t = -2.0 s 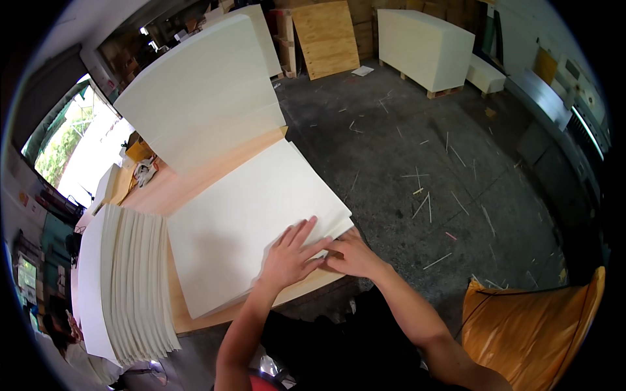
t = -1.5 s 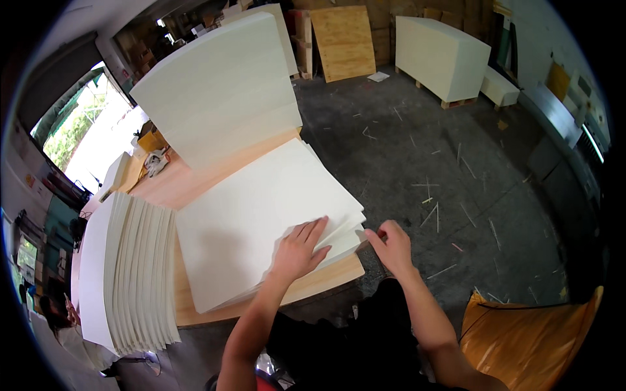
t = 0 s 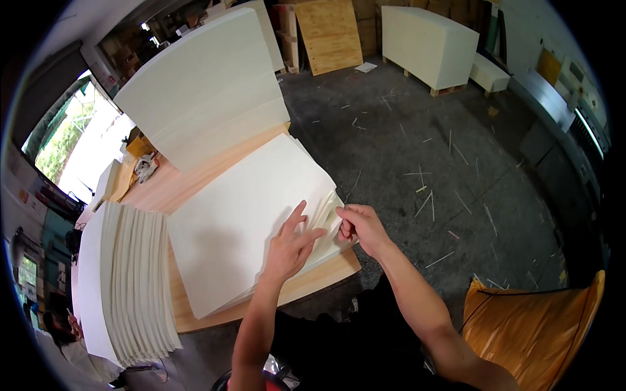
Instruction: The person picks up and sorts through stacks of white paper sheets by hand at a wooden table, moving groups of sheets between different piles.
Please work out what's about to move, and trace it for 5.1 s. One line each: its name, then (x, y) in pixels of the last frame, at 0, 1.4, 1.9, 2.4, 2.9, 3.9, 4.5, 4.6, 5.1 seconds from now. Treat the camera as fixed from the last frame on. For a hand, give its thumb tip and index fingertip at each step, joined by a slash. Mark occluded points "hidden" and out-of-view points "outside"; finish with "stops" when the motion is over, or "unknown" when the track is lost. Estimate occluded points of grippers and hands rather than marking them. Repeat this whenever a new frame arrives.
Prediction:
left hand: (314, 242)/(323, 229) (314, 241)/(323, 228) (322, 249)/(323, 230) (322, 243)/(324, 218) (318, 238)/(327, 219) (327, 253)/(329, 230) (317, 241)/(330, 229) (315, 241)/(329, 231) (326, 251)/(330, 231)
right hand: (339, 208)/(347, 226) (337, 209)/(346, 225) (346, 232)/(356, 234) (333, 251)/(323, 236) (350, 224)/(362, 232) (343, 211)/(352, 230) (345, 221)/(355, 234) (343, 218)/(353, 232) (345, 212)/(350, 230)

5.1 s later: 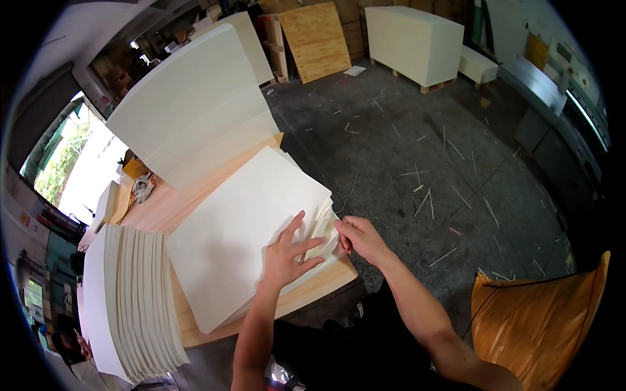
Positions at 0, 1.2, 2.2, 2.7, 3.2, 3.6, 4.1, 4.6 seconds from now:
stack of white paper sheets: (246, 229) (248, 229) (243, 237) (255, 225) (246, 219) (226, 228) (249, 208) (146, 225)
left hand: (322, 260)/(324, 241) (317, 255)/(325, 239) (335, 260)/(340, 247) (336, 274)/(335, 258) (220, 295)/(226, 277) (176, 299)/(198, 278) (197, 274)/(197, 259) (139, 361)/(125, 346)
right hand: (337, 221)/(344, 238) (339, 224)/(348, 240) (349, 228)/(331, 230) (333, 237)/(333, 207) (330, 210)/(323, 202) (336, 204)/(324, 207) (334, 226)/(333, 198) (206, 199)/(199, 199)

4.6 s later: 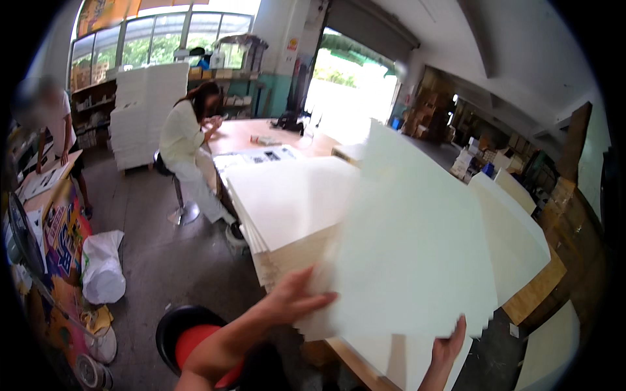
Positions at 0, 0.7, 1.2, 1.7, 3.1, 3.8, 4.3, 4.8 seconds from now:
stack of white paper sheets: (411, 249) (296, 189) (305, 184) stops
stack of white paper sheets: (403, 360) (403, 360) (403, 360) (403, 360) (403, 360) (400, 337) stops
left hand: (333, 296)/(336, 270) (249, 208)/(254, 210) (262, 205)/(260, 211) (220, 290)/(223, 285) (255, 376)/(242, 368) (262, 374)/(253, 365) (318, 327)/(317, 311) (337, 331)/(332, 316)
right hand: (462, 314)/(455, 304) (368, 197)/(370, 202) (382, 272)/(378, 273) (442, 388)/(443, 389) outside outside outside outside

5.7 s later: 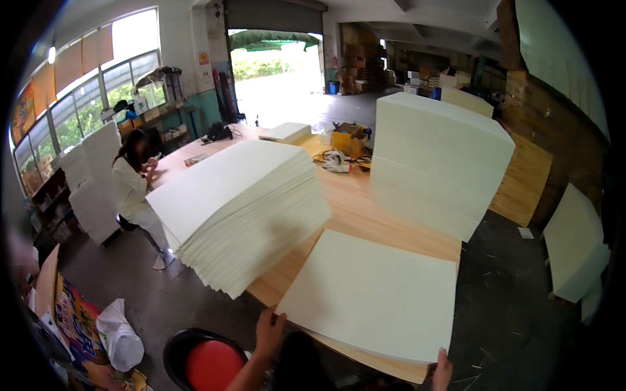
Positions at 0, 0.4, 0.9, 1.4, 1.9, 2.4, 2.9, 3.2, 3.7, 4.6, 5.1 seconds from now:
stack of white paper sheets: (374, 293) (377, 294) (378, 291) (374, 291) (376, 290) (372, 292) (375, 288) (376, 288) (387, 297) (382, 290) (381, 289)
left hand: (283, 316)/(276, 308) (288, 315)/(281, 306) (288, 314)/(280, 303) (287, 312)/(281, 303) (291, 312)/(283, 302) (293, 312)/(285, 302) (298, 303)/(293, 294) (405, 333)/(413, 331) (404, 334)/(411, 333) (399, 342)/(414, 315) (397, 342)/(410, 327)
right hand: (442, 351)/(436, 353) (452, 349)/(441, 351) (448, 347)/(437, 350) (444, 347)/(436, 351) (438, 355)/(447, 344) (446, 348)/(448, 343) (451, 344)/(443, 346) (451, 347)/(438, 350) (452, 344)/(451, 358) (455, 320)/(448, 335) (454, 319)/(449, 334)

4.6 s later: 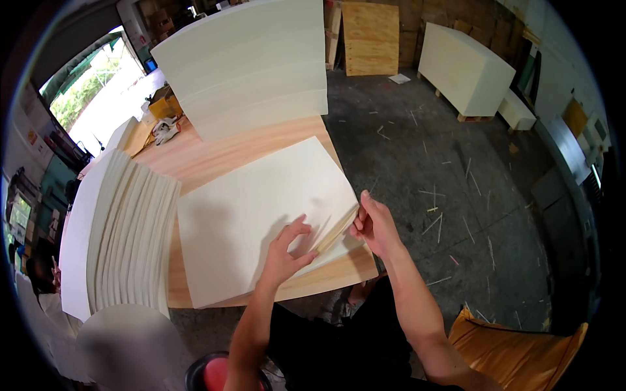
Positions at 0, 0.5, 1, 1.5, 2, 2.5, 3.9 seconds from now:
left hand: (316, 253)/(308, 220) (316, 255)/(314, 233) (316, 243)/(307, 224) (314, 248)/(315, 230) (318, 255)/(315, 230) (322, 250)/(325, 223) (324, 253)/(326, 232)
right hand: (354, 199)/(360, 217) (352, 197)/(358, 215) (344, 205)/(355, 222) (353, 199)/(359, 218) (366, 208)/(370, 222) (335, 255)/(332, 243) (360, 200)/(364, 217)

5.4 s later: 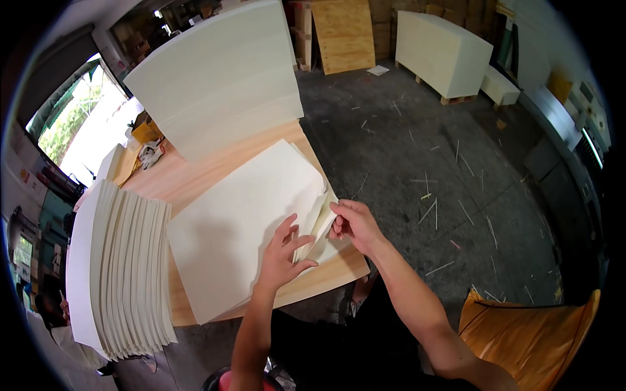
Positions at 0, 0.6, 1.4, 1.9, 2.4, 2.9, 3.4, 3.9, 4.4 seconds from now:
left hand: (310, 254)/(311, 238) (304, 253)/(307, 238) (315, 258)/(314, 238) (313, 262)/(322, 242) (313, 250)/(312, 225) (309, 246)/(317, 235) stops
right hand: (332, 204)/(339, 220) (330, 208)/(339, 224) (334, 203)/(341, 219) (330, 263)/(323, 250) (359, 228)/(372, 233) (333, 212)/(345, 226) (338, 209)/(344, 223) (335, 214)/(343, 228) (340, 210)/(346, 224)

